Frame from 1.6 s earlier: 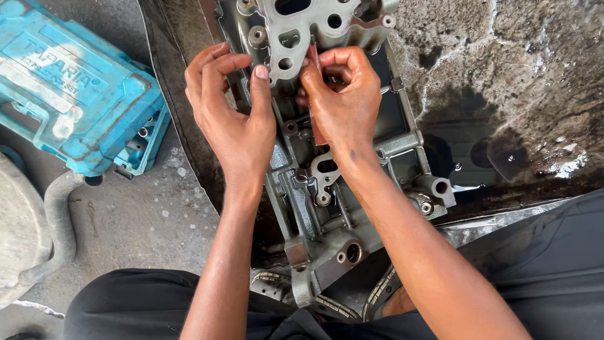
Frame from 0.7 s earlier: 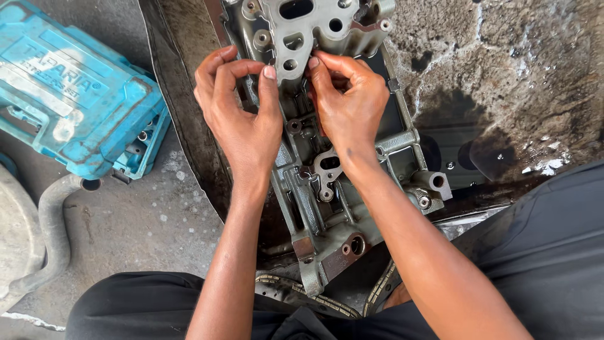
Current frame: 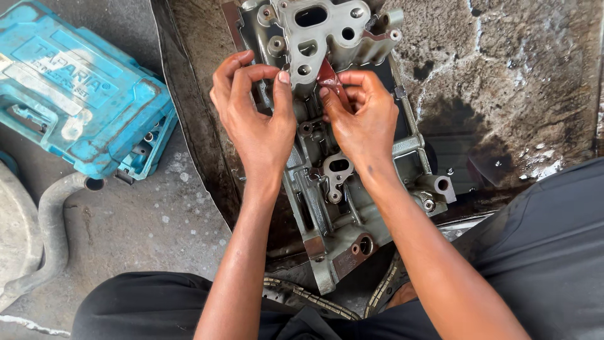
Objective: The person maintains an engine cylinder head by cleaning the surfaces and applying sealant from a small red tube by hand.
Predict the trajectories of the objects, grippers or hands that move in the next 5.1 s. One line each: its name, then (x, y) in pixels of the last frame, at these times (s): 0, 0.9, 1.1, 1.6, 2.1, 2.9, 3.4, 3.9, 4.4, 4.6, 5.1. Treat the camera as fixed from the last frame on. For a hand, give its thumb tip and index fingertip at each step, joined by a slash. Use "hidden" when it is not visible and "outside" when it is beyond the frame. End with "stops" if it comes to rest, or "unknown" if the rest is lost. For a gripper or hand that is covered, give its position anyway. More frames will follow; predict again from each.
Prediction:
small flat red strip (tube or abrasive paper): (329, 81) (330, 71) (336, 72) (336, 66) hidden hidden hidden hidden hidden hidden hidden
left hand: (282, 79)/(275, 78) (283, 74)/(274, 73) (282, 75)/(276, 73) (282, 72)/(276, 72) (293, 76)/(243, 59) (285, 103)/(235, 68) (281, 102)/(229, 65) (282, 102)/(231, 67) (282, 101)/(233, 64) (281, 101)/(232, 64) (285, 99)/(235, 63)
right hand: (324, 91)/(336, 80) (340, 104)/(321, 68) (350, 104)/(322, 64) (359, 109)/(325, 58) (352, 99)/(333, 57) (331, 95)/(332, 79) (347, 104)/(334, 69) (342, 90)/(337, 76) (330, 93)/(322, 71) (335, 91)/(326, 79) (340, 89)/(333, 71)

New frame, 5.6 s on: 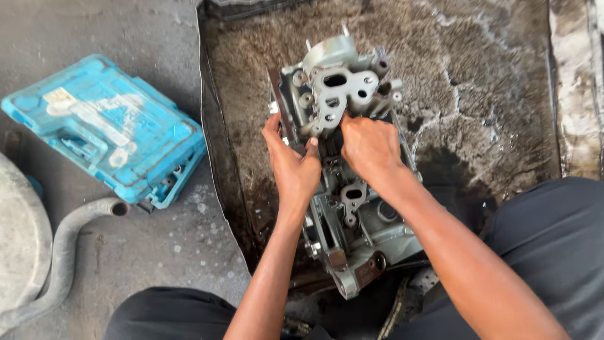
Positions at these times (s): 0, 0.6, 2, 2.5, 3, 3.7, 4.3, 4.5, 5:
small flat red strip (tube or abrasive paper): hidden (348, 124) (396, 122) (372, 151) (348, 182) (355, 179) (319, 162) (316, 156) (323, 149)
left hand: (312, 141)/(278, 114) (313, 143)/(278, 114) (292, 111)/(266, 95) (338, 145)/(337, 149) (337, 189)/(336, 184) (323, 179)/(329, 172) (317, 169)/(321, 160) (308, 165)/(315, 157) (304, 161)/(309, 155)
right hand: (352, 144)/(350, 130) (357, 147)/(349, 118) (379, 123)/(377, 112) (352, 145)/(349, 142) (353, 187)/(357, 182) (348, 169)/(340, 172) (332, 165)/(329, 167) (327, 159)/(319, 156) (323, 146)/(329, 149)

